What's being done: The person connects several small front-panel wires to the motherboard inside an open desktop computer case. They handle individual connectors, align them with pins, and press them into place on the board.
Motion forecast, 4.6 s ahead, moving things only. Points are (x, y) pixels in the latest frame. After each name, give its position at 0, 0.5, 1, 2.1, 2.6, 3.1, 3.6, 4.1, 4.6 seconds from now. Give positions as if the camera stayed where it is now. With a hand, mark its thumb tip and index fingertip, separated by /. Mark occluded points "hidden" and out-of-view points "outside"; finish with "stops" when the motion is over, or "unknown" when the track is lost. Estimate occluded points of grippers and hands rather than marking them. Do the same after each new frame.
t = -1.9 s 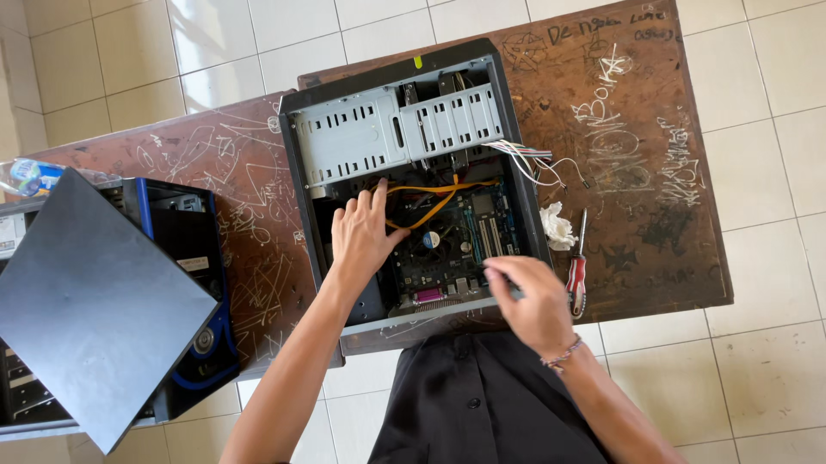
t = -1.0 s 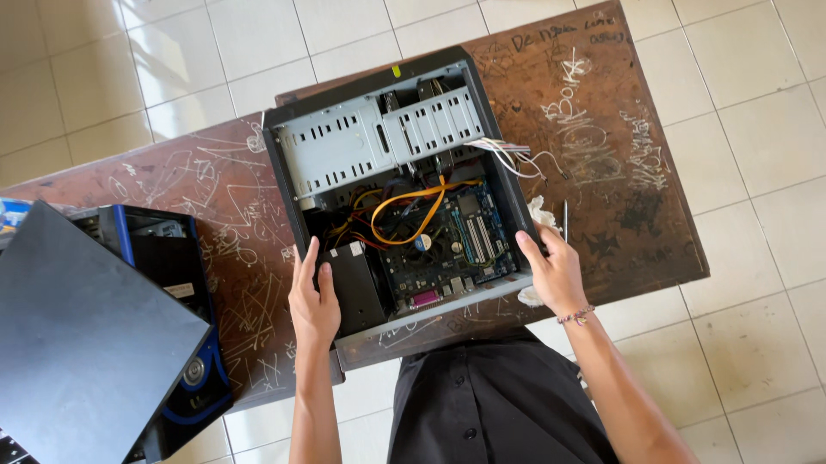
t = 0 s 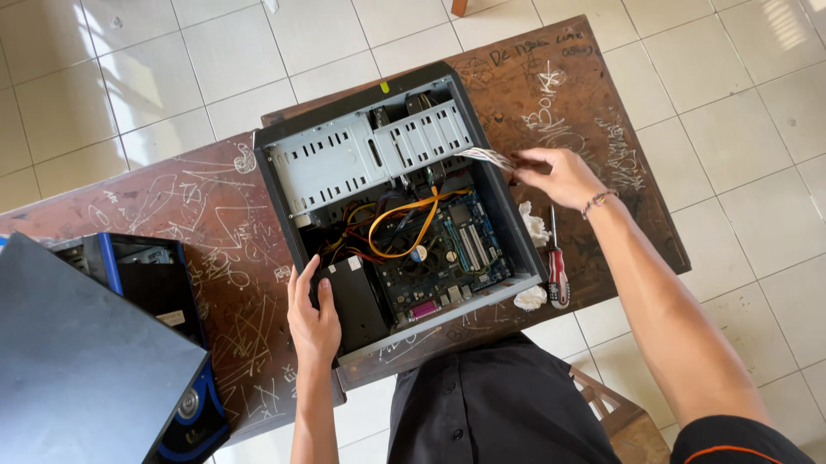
white front-panel wire: (497, 159) (504, 163) (535, 169) (499, 137) (501, 145) (494, 144) (478, 148) stops
left hand: (321, 281)/(317, 255) (324, 280)/(313, 258) (464, 224)/(463, 197) (509, 159)/(506, 140) (507, 172)/(516, 170) (499, 161)/(492, 139) (481, 159)/(475, 138) (470, 165)/(470, 149) (482, 158)/(473, 125)
right hand: (514, 181)/(514, 161) (527, 178)/(525, 178) (586, 186)/(576, 190) (511, 150)/(508, 145) (512, 169)/(507, 162) (503, 166)/(496, 162) (475, 169)/(480, 160) (470, 178)/(471, 169) (479, 169)/(478, 164)

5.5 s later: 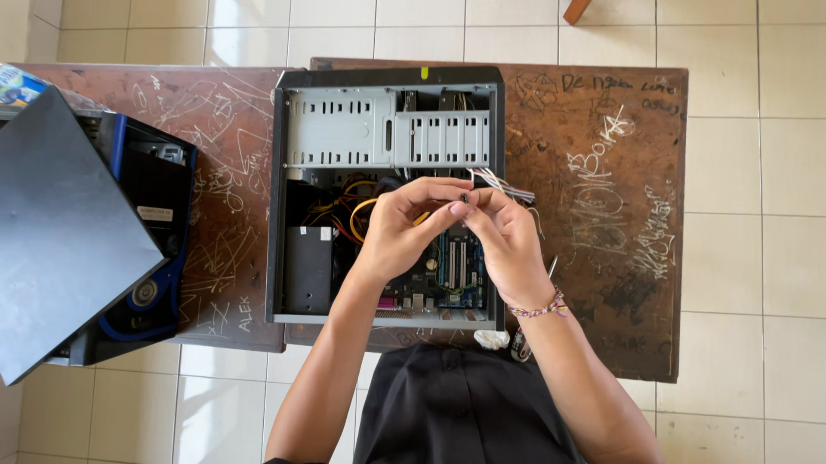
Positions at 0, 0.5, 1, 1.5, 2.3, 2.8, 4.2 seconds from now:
white front-panel wire: (471, 182) (452, 188) (453, 194) (464, 209) (464, 209) (465, 214) (465, 216)
left hand: (466, 207)/(469, 195) (427, 200)/(435, 197) (452, 245)/(455, 244) (450, 259)/(462, 258) (445, 255)/(459, 257) (446, 262)/(462, 259) (445, 262)/(461, 260)
right hand: (463, 206)/(460, 208) (541, 203)/(539, 192) (470, 276)/(509, 250) (477, 273)/(509, 252) stops

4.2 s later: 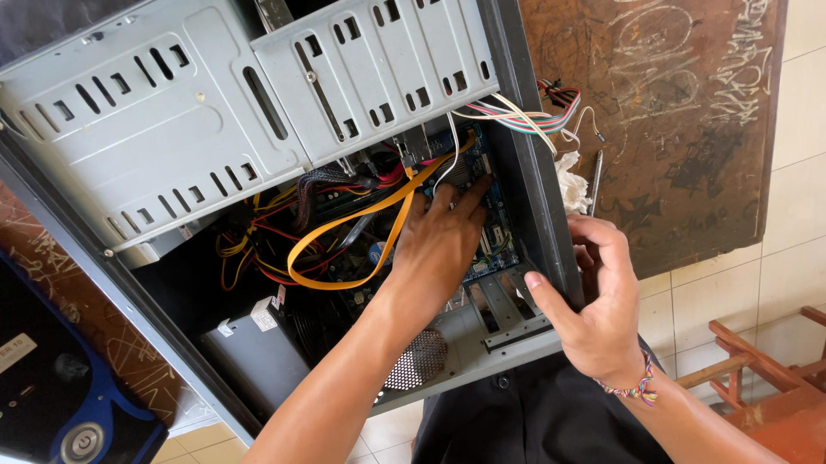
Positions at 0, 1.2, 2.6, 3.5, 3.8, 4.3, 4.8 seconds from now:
white front-panel wire: (454, 152) (452, 147) (440, 139) (439, 140) (447, 134) (450, 127) (453, 128)
left hand: (453, 236)/(473, 222) (434, 215)/(465, 210) (467, 194)/(478, 179) (470, 194)/(474, 184) (473, 188)/(473, 177) (472, 185)/(478, 180) (472, 180)/(479, 181)

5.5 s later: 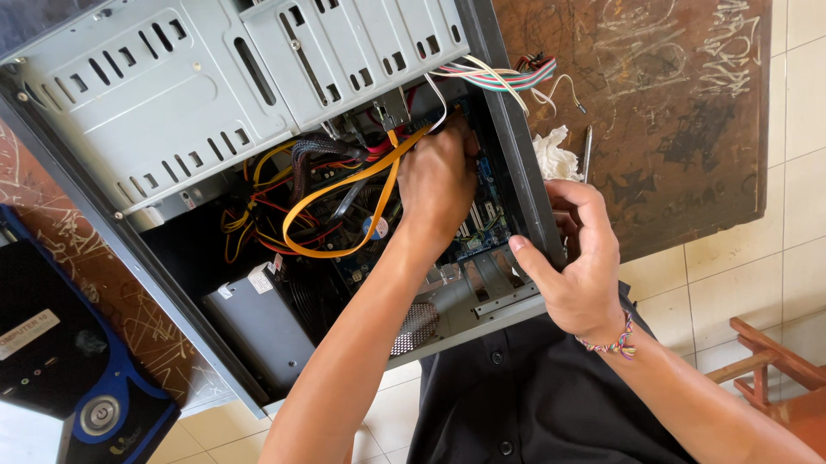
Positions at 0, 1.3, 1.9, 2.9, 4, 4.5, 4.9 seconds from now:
white front-panel wire: (443, 106) (434, 106) (455, 109) (476, 103) (471, 110) (449, 111) (462, 128)
left hand: (464, 160)/(469, 158) (465, 158)/(480, 145) (472, 147)/(480, 145) (472, 151)/(474, 156) (459, 156)/(460, 157) (450, 147)/(453, 148) (463, 173)/(469, 163)
right hand: (513, 235)/(543, 188) (526, 284)/(554, 266) (450, 213)/(482, 178) (439, 206)/(471, 155) (466, 206)/(472, 165) (463, 198)/(471, 159) (419, 257)/(465, 194)

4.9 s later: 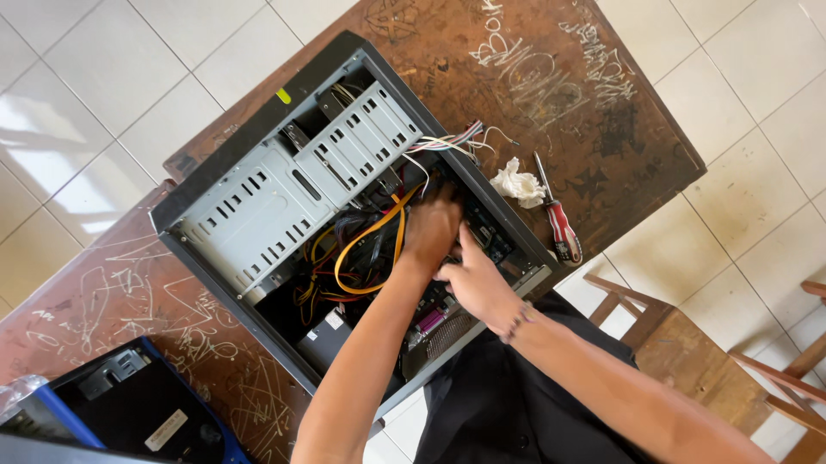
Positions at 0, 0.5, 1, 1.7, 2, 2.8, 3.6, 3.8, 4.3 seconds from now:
white front-panel wire: hidden hidden (468, 151) (520, 158) (510, 167) (500, 204) (479, 179) (476, 179) (487, 186)
left hand: (453, 214)/(456, 207) (466, 222)/(461, 219) (472, 223)/(464, 210) (580, 231)/(566, 205) (547, 234)/(521, 217) (523, 238)/(491, 216) (491, 204)/(474, 189) (490, 204)/(472, 189) (488, 213)/(479, 196)
right hand: (436, 273)/(456, 225) (557, 159)/(544, 140) (492, 180)/(489, 149) (539, 178)/(525, 167) (523, 199)/(509, 179) (522, 232)/(512, 225) (518, 212)/(515, 212) (515, 213)/(513, 214) (503, 236)/(502, 214)

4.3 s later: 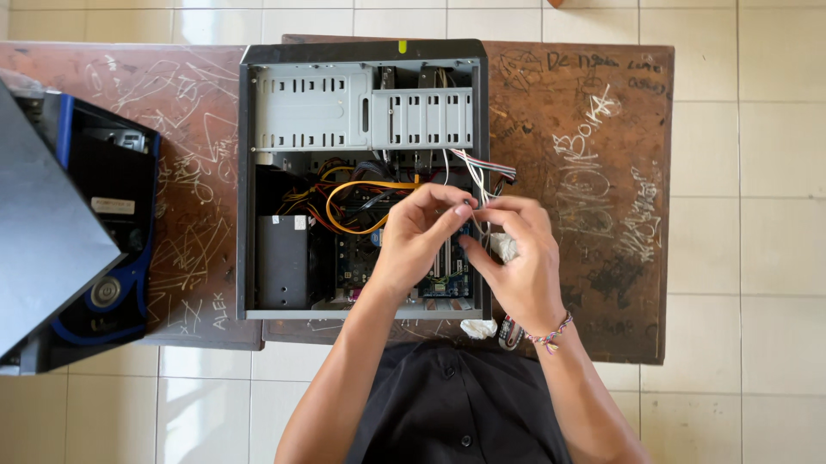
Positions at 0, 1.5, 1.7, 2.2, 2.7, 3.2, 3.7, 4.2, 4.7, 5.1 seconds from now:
white front-panel wire: (481, 189) (454, 206) (457, 196) (490, 195) (498, 171) (494, 194) (478, 209) stops
left hand: (467, 209)/(471, 194) (419, 214)/(424, 215) (416, 211)/(425, 210) (449, 186)/(458, 181) (482, 165)/(486, 160) (468, 195)/(473, 195) (453, 245)/(448, 241) stops
right hand: (465, 236)/(476, 217) (408, 246)/(428, 228) (413, 227)/(429, 206) (501, 227)/(500, 220) (519, 191)/(523, 192) (517, 223)/(509, 215) (502, 237)/(489, 226) stops

